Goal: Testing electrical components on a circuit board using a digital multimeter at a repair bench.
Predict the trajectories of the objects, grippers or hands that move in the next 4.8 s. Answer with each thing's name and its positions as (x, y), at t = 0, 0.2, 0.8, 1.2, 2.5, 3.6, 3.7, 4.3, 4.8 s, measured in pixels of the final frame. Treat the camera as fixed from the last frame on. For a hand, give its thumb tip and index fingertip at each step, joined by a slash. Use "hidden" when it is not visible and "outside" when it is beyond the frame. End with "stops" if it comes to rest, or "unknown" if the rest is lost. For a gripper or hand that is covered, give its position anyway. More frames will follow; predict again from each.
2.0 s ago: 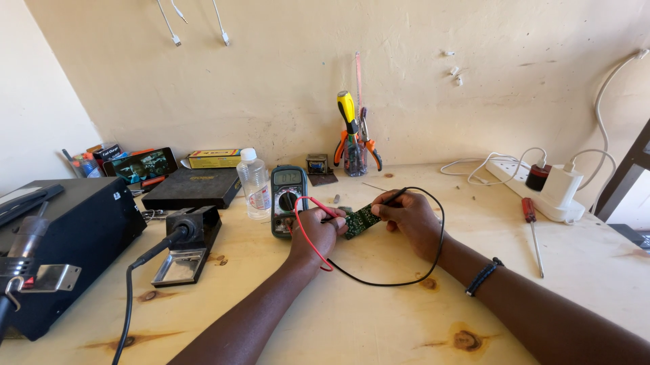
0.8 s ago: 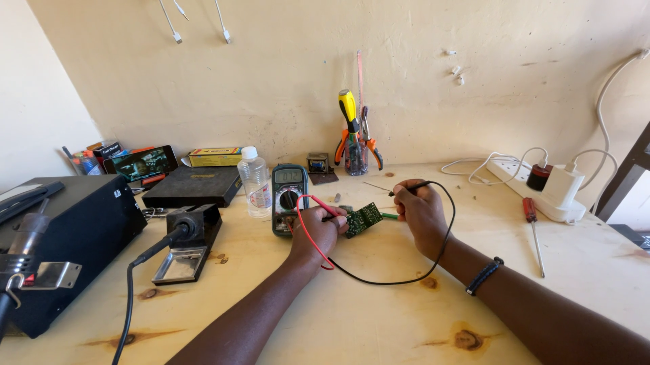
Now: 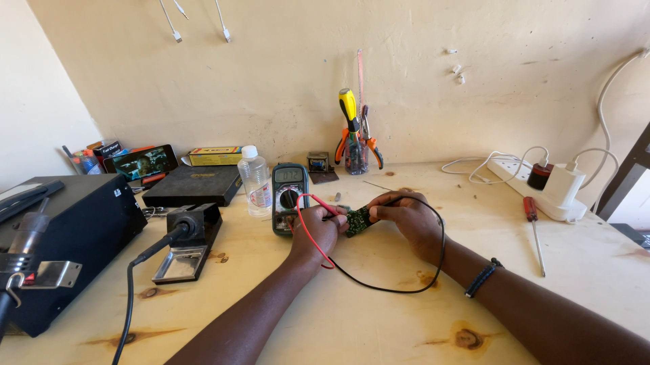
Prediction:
right hand: (369, 209)/(366, 203) (367, 210)/(365, 205) (366, 210)/(363, 204) (365, 209)/(362, 204) (382, 186)/(378, 196) (375, 198)/(372, 200) stops

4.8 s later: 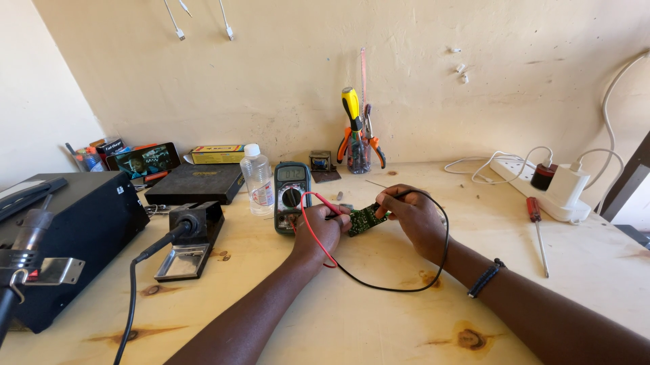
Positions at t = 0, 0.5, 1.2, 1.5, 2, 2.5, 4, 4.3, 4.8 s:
small green circuit board: (366, 219) (366, 219) (366, 218) (366, 218) (363, 227) (354, 230) (363, 227) (364, 226) (369, 224)
black multimeter probe with lead: (399, 197) (398, 198) (403, 194) (399, 197) (377, 199) (355, 211) (377, 209) (377, 208) (395, 187)
left hand: (348, 218)/(350, 212) (348, 218)/(352, 211) (349, 217)/(352, 212) (351, 218)/(353, 213) (348, 209)/(349, 202) (342, 202)/(345, 195) (348, 213)/(351, 209) stops
right hand: (380, 197)/(376, 200) (376, 198)/(373, 200) (388, 189)/(382, 191) (380, 203)/(380, 190) (369, 208)/(363, 208) (361, 230)/(355, 230) (372, 227)/(367, 218) (371, 227)/(366, 218) (381, 182)/(372, 183)

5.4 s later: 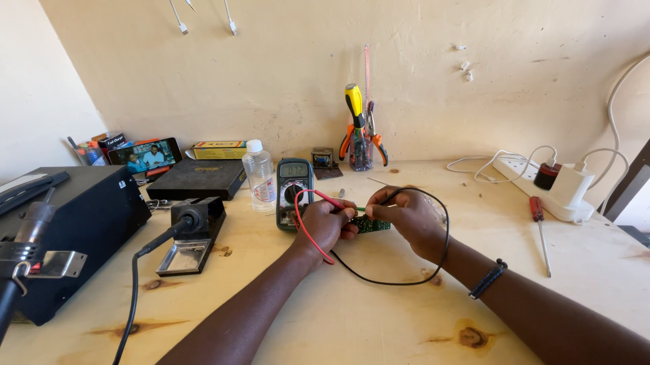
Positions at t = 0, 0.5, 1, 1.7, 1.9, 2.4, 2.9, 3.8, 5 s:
small green circuit board: (372, 223) (368, 224) (367, 224) (371, 224) (371, 224) (372, 224) (372, 220) (369, 214) (365, 212)
black multimeter probe with lead: (388, 198) (385, 204) (384, 205) (385, 203) (385, 203) (392, 200) (393, 198) (376, 191) (371, 192)
right hand: (367, 209)/(364, 207) (367, 219)/(366, 210) (366, 220)/(365, 209) (366, 216)/(367, 205) (365, 214)/(367, 204) (376, 210)/(372, 204) (380, 214)/(374, 198) (364, 217)/(361, 190) (366, 227)/(355, 190)

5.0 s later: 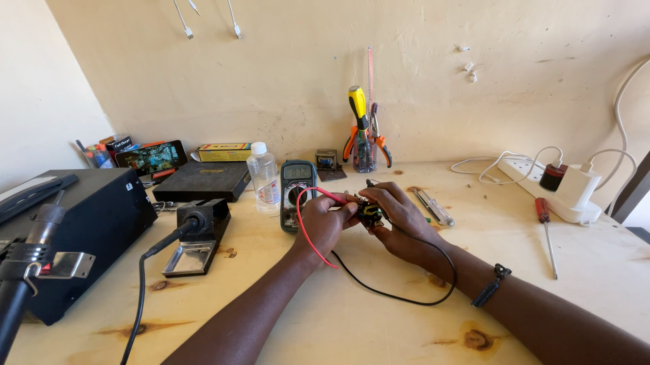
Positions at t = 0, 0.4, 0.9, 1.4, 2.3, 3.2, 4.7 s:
right hand: (370, 228)/(360, 191) (371, 228)/(362, 191) (372, 227)/(361, 191) (371, 225)/(359, 194) (373, 225)/(360, 210) (373, 226)/(365, 213) (374, 227)/(370, 209)

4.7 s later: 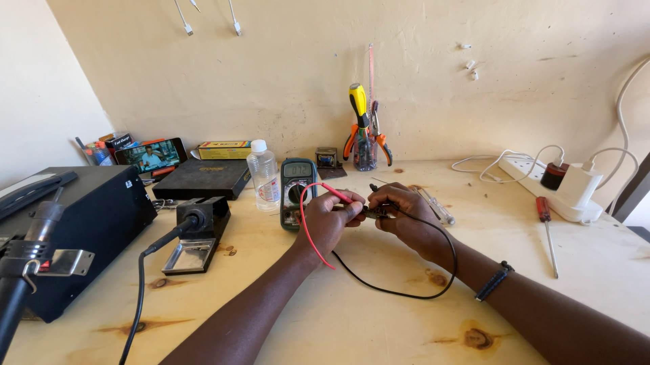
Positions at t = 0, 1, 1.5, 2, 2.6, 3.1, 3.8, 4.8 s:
black multimeter probe with lead: (382, 197) (378, 196) (379, 199) (388, 202) (389, 203) (401, 186) (394, 195) (392, 197)
right hand: (374, 224)/(370, 206) (378, 222)/(369, 208) (375, 226)/(368, 211) (372, 220)/(368, 204) (377, 219)/(371, 205) (392, 188)/(385, 182) (383, 187)/(379, 200) (381, 188)/(379, 199)

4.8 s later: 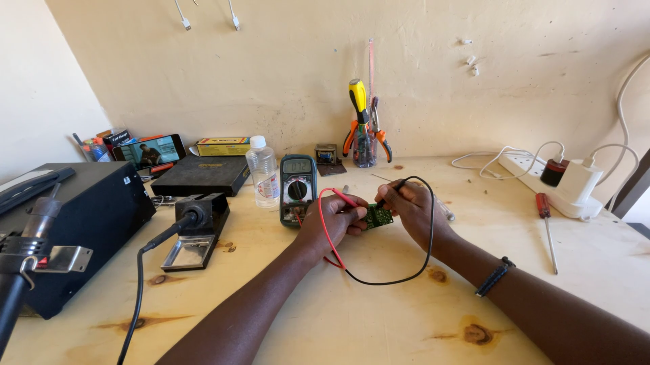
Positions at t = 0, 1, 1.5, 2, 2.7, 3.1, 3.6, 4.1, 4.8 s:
right hand: (380, 185)/(378, 196) (380, 188)/(378, 197) (380, 188)/(378, 198) (380, 189)/(378, 197) (380, 189)/(378, 197) (374, 197)/(376, 199) (378, 191)/(379, 198) stops

